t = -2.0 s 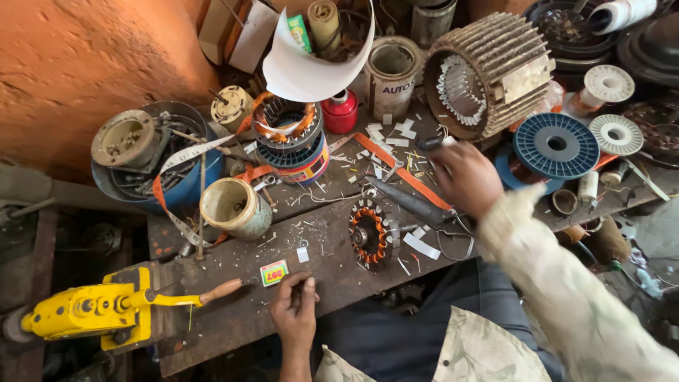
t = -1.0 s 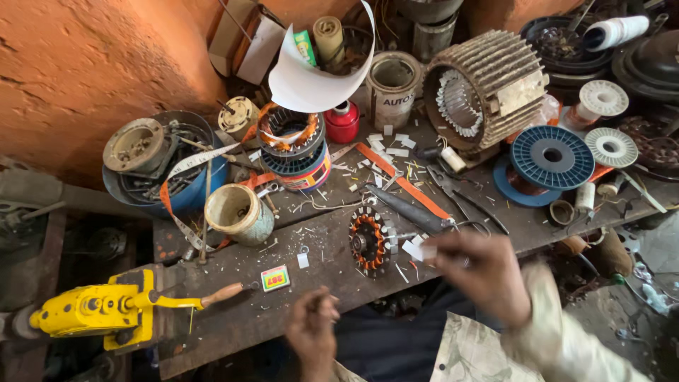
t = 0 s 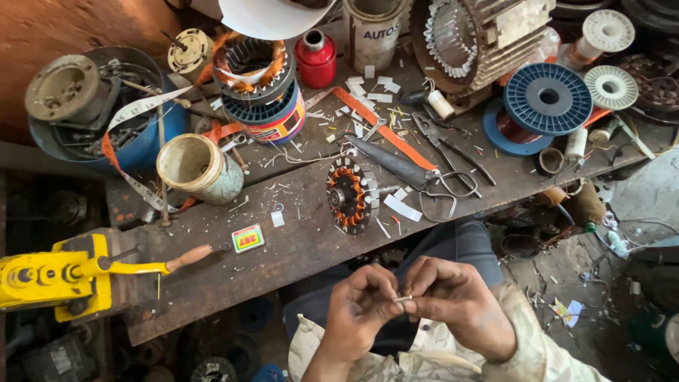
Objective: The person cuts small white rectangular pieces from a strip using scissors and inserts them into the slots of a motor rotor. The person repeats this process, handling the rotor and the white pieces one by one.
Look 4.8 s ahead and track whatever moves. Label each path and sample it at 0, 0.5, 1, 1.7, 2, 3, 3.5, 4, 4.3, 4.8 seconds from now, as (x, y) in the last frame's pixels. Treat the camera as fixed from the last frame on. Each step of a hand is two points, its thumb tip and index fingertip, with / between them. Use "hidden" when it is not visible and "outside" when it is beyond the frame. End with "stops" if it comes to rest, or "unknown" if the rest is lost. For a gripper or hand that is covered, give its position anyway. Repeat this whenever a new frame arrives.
large metal scissors: (412, 174) (412, 174) (412, 174) (412, 173) (457, 183) (415, 302) (416, 299) (417, 300) (416, 298) (415, 304)
small white insulation paper piece: (403, 299) (411, 296) (397, 297) (360, 266) (364, 268) (372, 250) (374, 254) (374, 256) (365, 261) (364, 253)
left hand: (402, 306)/(387, 298) (408, 299)/(400, 292) (389, 294)/(387, 291) (350, 270)/(352, 267) (354, 267)/(353, 265) (365, 259)/(359, 251) (369, 261)/(363, 252) (370, 261)/(364, 254) (363, 265)/(359, 251) (359, 261)/(351, 248)
right hand: (412, 308)/(418, 300) (422, 298)/(419, 291) (405, 305)/(410, 296) (432, 198)/(433, 158) (482, 219)/(486, 179) (424, 351)/(400, 301) (421, 345)/(401, 302) (420, 338)/(401, 302) (419, 342)/(402, 299) (425, 352)/(399, 307)

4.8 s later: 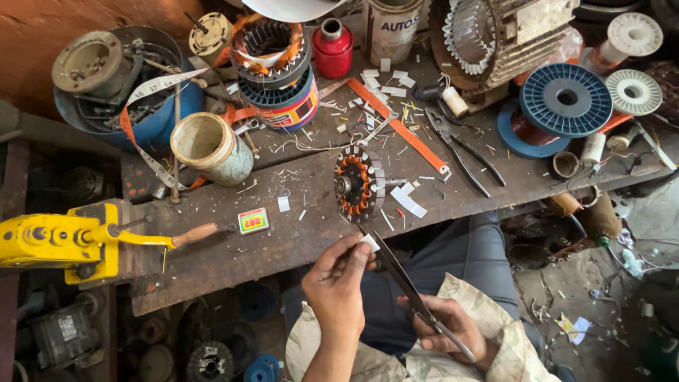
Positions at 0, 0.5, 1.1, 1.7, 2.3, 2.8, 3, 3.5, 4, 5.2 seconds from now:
right hand: (423, 347)/(401, 302) (422, 344)/(402, 304) (421, 338)/(401, 303) (423, 334)/(403, 301) (419, 336)/(402, 293) (421, 333)/(399, 292) stops

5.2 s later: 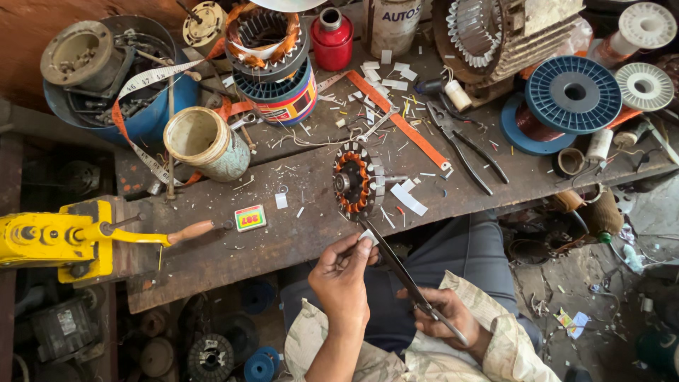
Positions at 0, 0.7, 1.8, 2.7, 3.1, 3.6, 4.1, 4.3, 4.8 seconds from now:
large metal scissors: (416, 291) (418, 292) (446, 161) (407, 303) stops
small white insulation paper piece: (368, 238) (378, 243) (361, 258) (349, 247) (348, 244) stops
left hand: (366, 244)/(360, 236) (375, 249)/(368, 241) (363, 266)/(353, 255) (343, 251)/(338, 241) (341, 248)/(332, 238) stops
right hand: (420, 328)/(400, 298) (421, 327)/(402, 295) (449, 189)/(464, 158) (413, 361)/(391, 310) (407, 351)/(391, 304) (412, 350)/(392, 308) stops

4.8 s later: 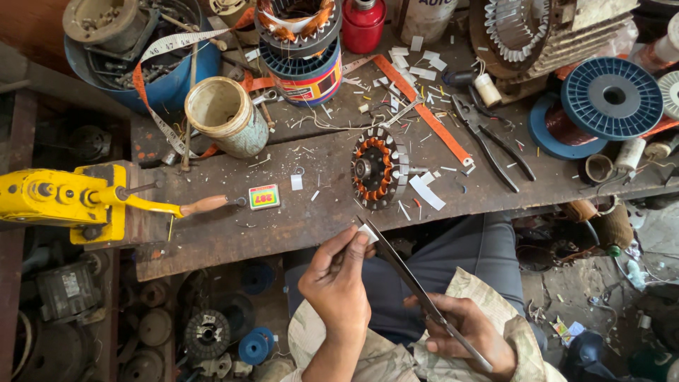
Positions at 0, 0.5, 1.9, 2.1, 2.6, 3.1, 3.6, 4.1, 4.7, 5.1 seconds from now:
large metal scissors: (428, 300) (428, 301) (429, 299) (429, 301) (429, 299) (430, 300) (428, 301) (429, 304) (441, 295) (453, 315)
small white insulation paper piece: (367, 235) (369, 235) (375, 236) (375, 237) (375, 237) (375, 240) (378, 245) (379, 246) (372, 244) (387, 252)
left hand: (361, 239)/(353, 228) (362, 240)/(354, 229) (369, 243)/(361, 233) (369, 242)/(362, 231) (368, 243)/(362, 231) (367, 243)/(362, 233) (371, 244)/(367, 236) (372, 245)/(368, 238) (373, 257)/(352, 231) (380, 259)/(371, 252)
right hand: (426, 351)/(408, 306) (429, 349)/(409, 308) (428, 343)/(408, 304) (429, 342)/(410, 304) (429, 342)/(409, 305) (429, 347)/(408, 302) (425, 346)/(407, 302) (425, 345)/(409, 307) (442, 335)/(441, 288) (478, 342)/(465, 301)

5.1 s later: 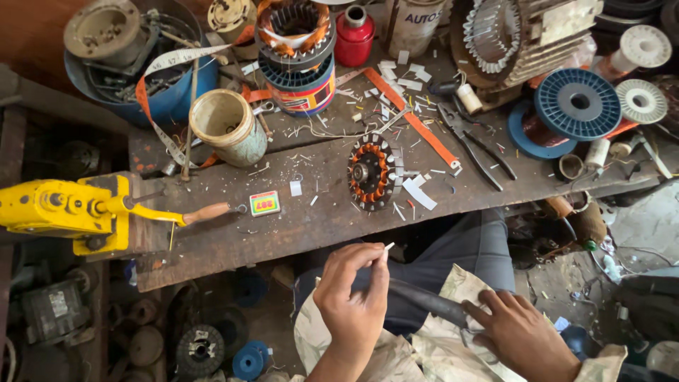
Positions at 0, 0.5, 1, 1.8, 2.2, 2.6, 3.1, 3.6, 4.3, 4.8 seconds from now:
small white insulation paper piece: (388, 247) (420, 266) (429, 244) (438, 230) (457, 245) (463, 256) (434, 230) (398, 216) (410, 221) (420, 226)
left hand: (382, 255)/(375, 248) (417, 276)/(403, 246) (420, 247)/(420, 243) (431, 238)/(420, 219) (458, 260)/(446, 250) (456, 261)/(449, 261) (428, 233)/(416, 231) (383, 226)/(384, 221) (405, 229)/(397, 221) (408, 223)/(405, 219)
right hand: (472, 333)/(458, 295) (437, 271)/(443, 255) (438, 241)/(448, 231) (452, 227)/(456, 212) (472, 247)/(473, 234) (477, 258)/(477, 241) (441, 232)/(445, 220) (403, 218)/(407, 197) (421, 223)/(424, 208) (434, 227)/(427, 211)

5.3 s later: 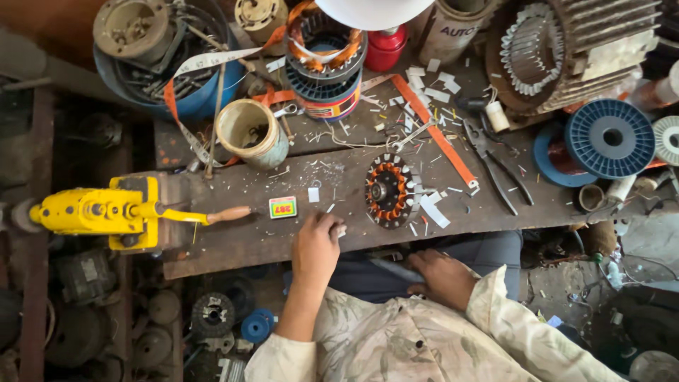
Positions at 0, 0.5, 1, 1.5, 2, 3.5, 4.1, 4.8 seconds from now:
large metal scissors: (408, 275) (459, 279) (418, 251) (414, 243) (405, 245) (426, 266) (425, 261) (421, 260)
small white insulation paper piece: (342, 230) (340, 221) (344, 220) (348, 220) (345, 220) (354, 224) (342, 228) (348, 225)
left hand: (338, 226)/(338, 220) (368, 255)/(348, 229) (349, 248)/(351, 226) (348, 247)/(353, 224) (355, 247)/(348, 226) (352, 224)/(342, 225) (340, 241)/(332, 224) (343, 251)/(348, 232)
right hand: (412, 290)/(409, 261) (435, 279)/(433, 265) (407, 264)/(387, 236) (396, 260)/(382, 229) (386, 254)/(373, 225) (418, 279)/(396, 252) (412, 277)/(393, 244) (395, 272)/(383, 242)

